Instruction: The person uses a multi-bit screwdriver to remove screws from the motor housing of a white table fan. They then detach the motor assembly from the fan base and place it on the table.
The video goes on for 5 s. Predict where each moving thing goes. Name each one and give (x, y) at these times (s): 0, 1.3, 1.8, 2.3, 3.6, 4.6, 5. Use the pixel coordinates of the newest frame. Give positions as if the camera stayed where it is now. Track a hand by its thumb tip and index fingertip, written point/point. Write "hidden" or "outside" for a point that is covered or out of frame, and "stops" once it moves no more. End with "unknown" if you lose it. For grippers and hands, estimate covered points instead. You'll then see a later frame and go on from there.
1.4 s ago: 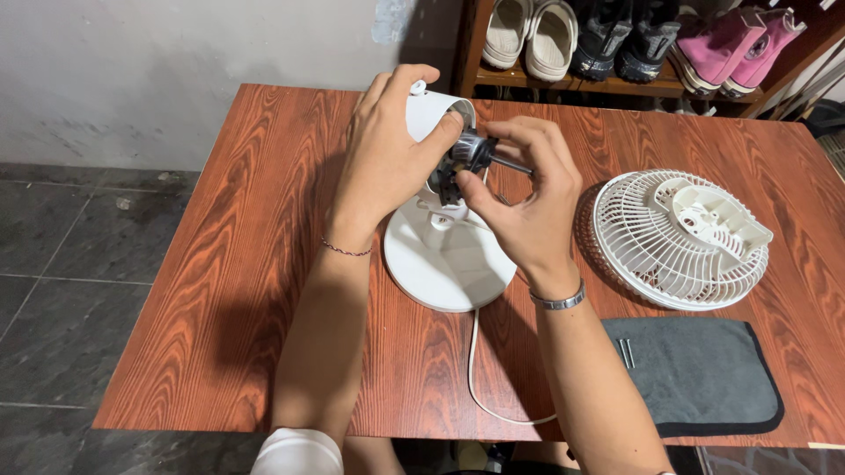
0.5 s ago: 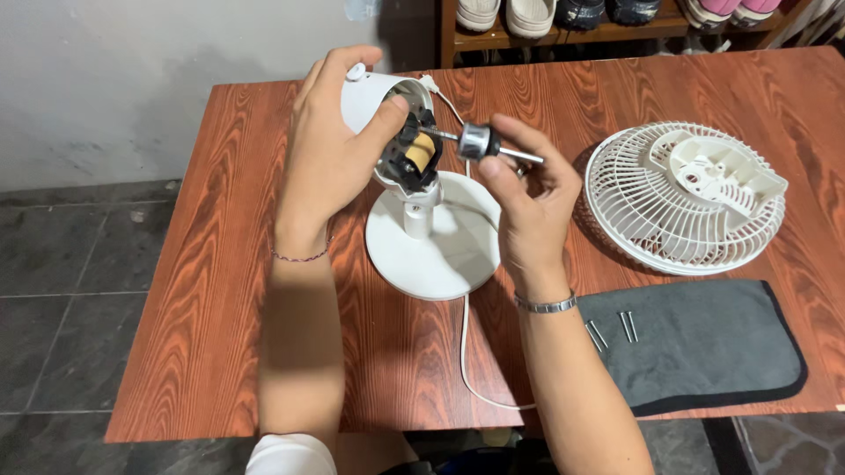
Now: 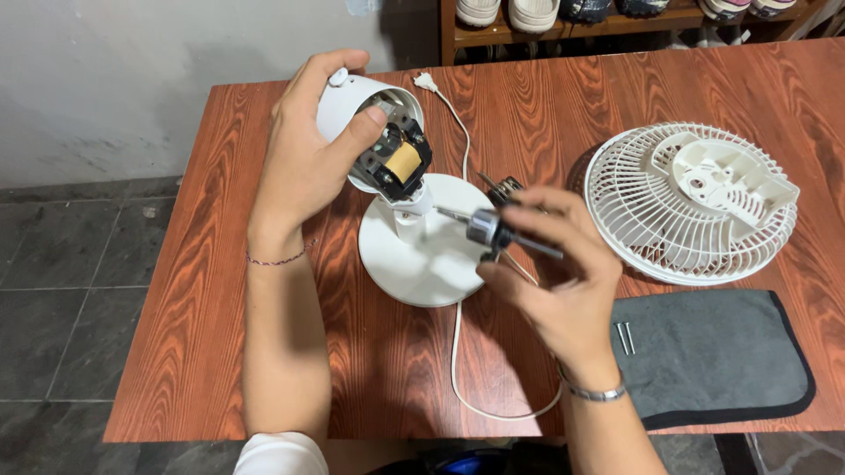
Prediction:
white table fan body: (404, 193) (402, 193) (399, 238) (390, 264) (383, 265) (369, 267) (370, 267)
metal rotor with shaft and black bracket: (487, 230) (512, 322) stops
left hand: (380, 111)/(361, 57) (386, 115)/(372, 38) (391, 170)/(372, 66) (381, 182)/(353, 77) (316, 217)/(301, 140) (317, 219)/(299, 143) (325, 220)/(303, 146)
right hand: (487, 272)/(509, 216) (395, 217)/(422, 82) (383, 269)/(417, 131) (391, 217)/(391, 115) (378, 215)/(405, 134) (359, 232)/(393, 159) (362, 229)/(398, 157)

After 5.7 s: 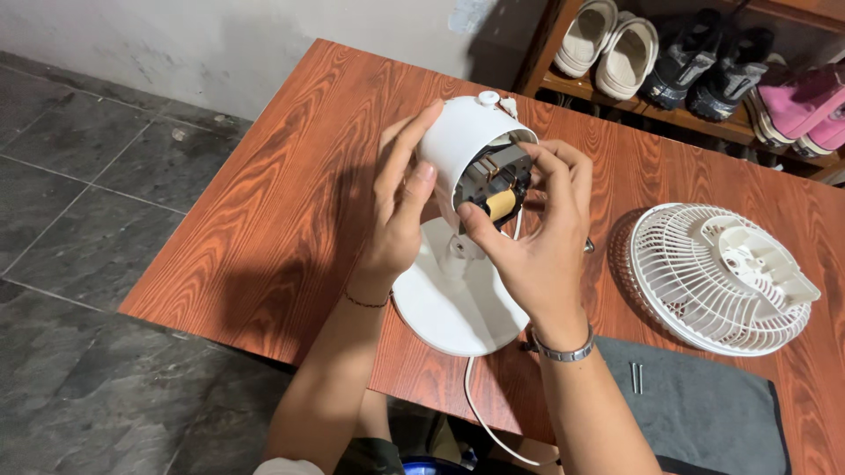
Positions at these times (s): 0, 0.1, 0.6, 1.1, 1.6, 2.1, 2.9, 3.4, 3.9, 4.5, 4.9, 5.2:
white table fan body: (465, 235) (463, 236) (460, 236) (463, 234) (472, 232) (487, 235) (467, 229) (469, 231) (485, 228) (483, 232) stops
metal rotor with shaft and black bracket: (531, 342) (531, 342) (531, 342) (531, 342) (531, 342) (531, 342) (531, 342) (531, 342) (531, 342) (532, 334) (570, 322) (551, 275)
left hand: (431, 165)/(436, 112) (434, 172)/(433, 114) (438, 167)/(434, 109) (456, 181)/(438, 106) (474, 192)/(438, 104) (484, 189)/(448, 99) (449, 182)/(418, 114) (458, 179)/(429, 112) (474, 169)/(452, 111) (467, 170)/(440, 109) stops
right hand: (465, 210)/(521, 145) (464, 211)/(519, 145) (456, 206)/(516, 152) (520, 211)/(520, 154) (572, 243)/(575, 199) (574, 274)/(578, 242) (495, 180)/(509, 147) (493, 179)/(509, 147) (595, 267)/(595, 246) (540, 361)/(557, 334) (601, 345)/(600, 322) (587, 306)/(597, 299)

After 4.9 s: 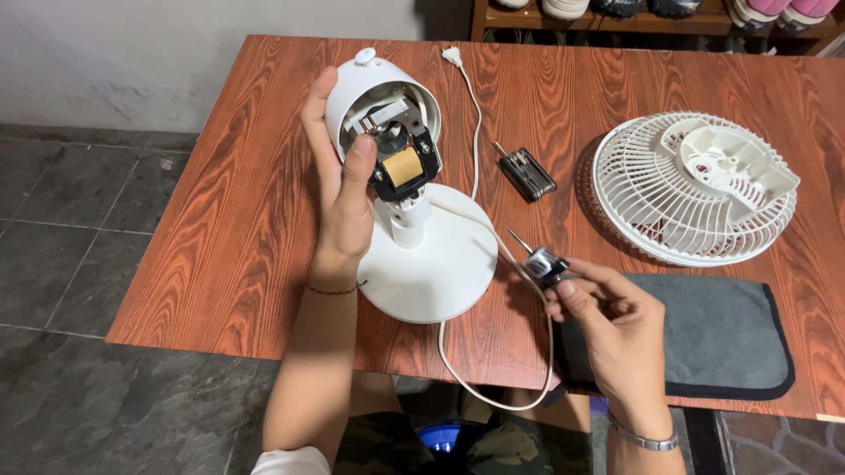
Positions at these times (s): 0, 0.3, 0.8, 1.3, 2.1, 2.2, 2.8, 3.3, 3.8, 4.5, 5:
white table fan body: (405, 197) (401, 200) (398, 200) (395, 202) (392, 202) (391, 204) (384, 206) (377, 205) (377, 205) (380, 202) (387, 208)
metal rotor with shaft and black bracket: (543, 265) (499, 223) (460, 189) (423, 170) (397, 147) (397, 143) (397, 147) (396, 145) (395, 141) (393, 147) (390, 158)
left hand: (364, 141)/(334, 82) (362, 142)/(333, 79) (361, 140)/(335, 77) (364, 138)/(336, 76) (362, 141)/(333, 76) (362, 141)/(332, 76) (323, 141)/(323, 84) (328, 141)/(328, 79) (328, 142)/(328, 80) (380, 174)/(334, 90) (366, 169)/(338, 96)
right hand: (566, 283)/(564, 259) (526, 248)/(536, 239) (478, 216)/(496, 220) (440, 202)/(459, 208) (414, 178)/(427, 176) (410, 172)/(422, 172) (398, 170)/(424, 170) (398, 160)/(424, 169) (393, 156)/(422, 167) (421, 178)/(427, 146) (415, 150)/(414, 99)

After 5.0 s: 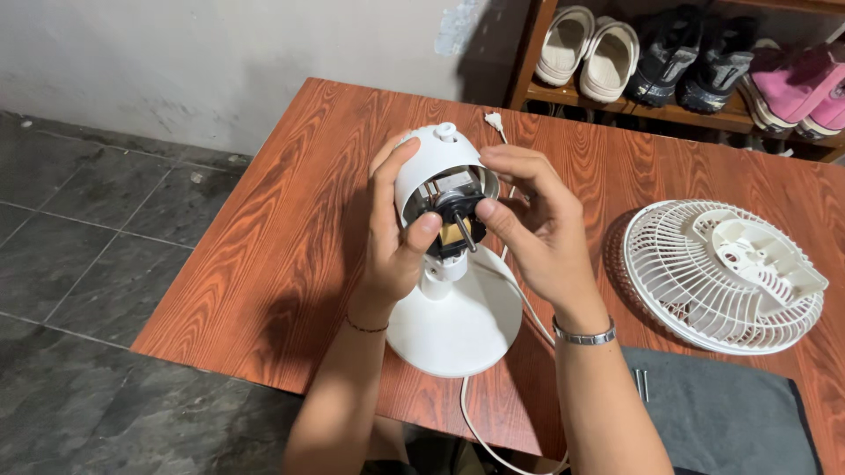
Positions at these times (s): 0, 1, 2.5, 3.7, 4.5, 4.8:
white table fan body: (446, 256) (479, 271) (487, 327) (489, 328) (484, 335) (482, 340)
metal rotor with shaft and black bracket: (454, 210) (461, 221) (494, 281) stops
long silver screw: (646, 385) (646, 385) (646, 385) (569, 308) (528, 295) (525, 289)
left hand: (434, 218)/(415, 149) (435, 219)/(446, 148) (470, 274)/(452, 203) (477, 286)/(447, 195) (477, 288)/(448, 204) (475, 292)/(448, 208)
right hand: (480, 206)/(486, 162) (479, 231)/(509, 145) (671, 390)/(671, 372) (586, 325)/(598, 308) (537, 316)/(545, 312) (533, 310)/(539, 299)

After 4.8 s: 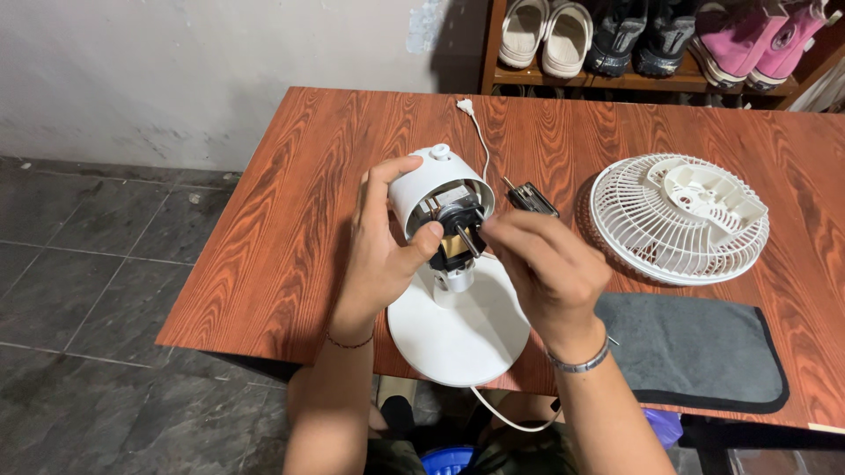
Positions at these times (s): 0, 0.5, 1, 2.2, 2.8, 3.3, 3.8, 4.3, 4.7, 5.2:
white table fan body: (453, 269) (449, 269) (452, 271) (451, 271) (448, 270) (453, 268) (456, 265) (455, 265) (453, 263) (460, 248)
left hand: (441, 227)/(412, 162) (440, 227)/(411, 162) (440, 229)/(411, 165) (433, 229)/(413, 167) (446, 232)/(414, 166) (446, 226)/(410, 162) (447, 225)/(412, 160) (445, 225)/(410, 161) (446, 222)/(410, 160) (449, 201)/(415, 149)
right hand: (490, 235)/(491, 221) (471, 248)/(492, 201) (471, 248)/(493, 229) (484, 224)/(479, 204) (479, 219)/(482, 202) (493, 232)/(487, 213) (498, 237)/(487, 206) (480, 219)/(488, 203) (476, 207)/(489, 207) (611, 296)/(614, 286)

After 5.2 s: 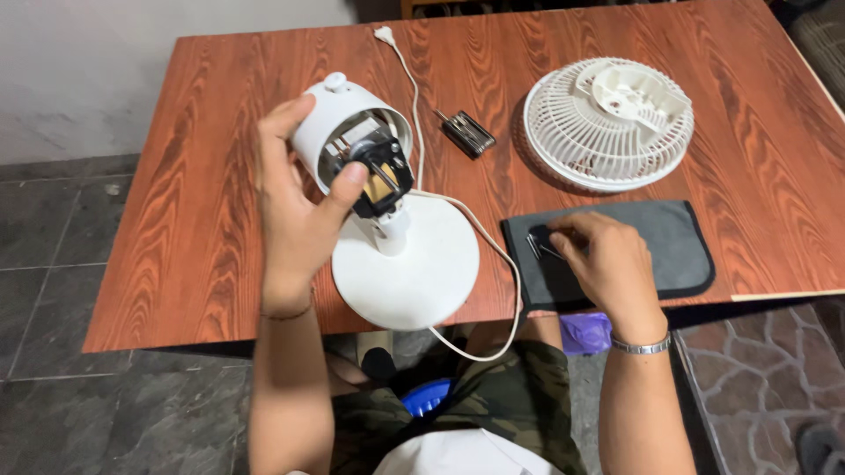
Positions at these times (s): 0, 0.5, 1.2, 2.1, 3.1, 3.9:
white table fan body: (385, 215) (383, 238) (371, 254) (379, 245) (372, 256) (368, 256)
long silver screw: (551, 252) (544, 262) (333, 235) (363, 219) (359, 211) hidden
left hand: (362, 165)/(313, 110) (361, 193)/(329, 104) (354, 195)/(331, 121) (358, 193)/(327, 125) (356, 192)/(321, 126) (354, 188)/(318, 129)
right hand: (554, 238)/(557, 227) (553, 259)/(547, 242) (360, 234)/(363, 223) (458, 129)/(465, 113) (351, 226)/(368, 217) (357, 223)/(351, 213)

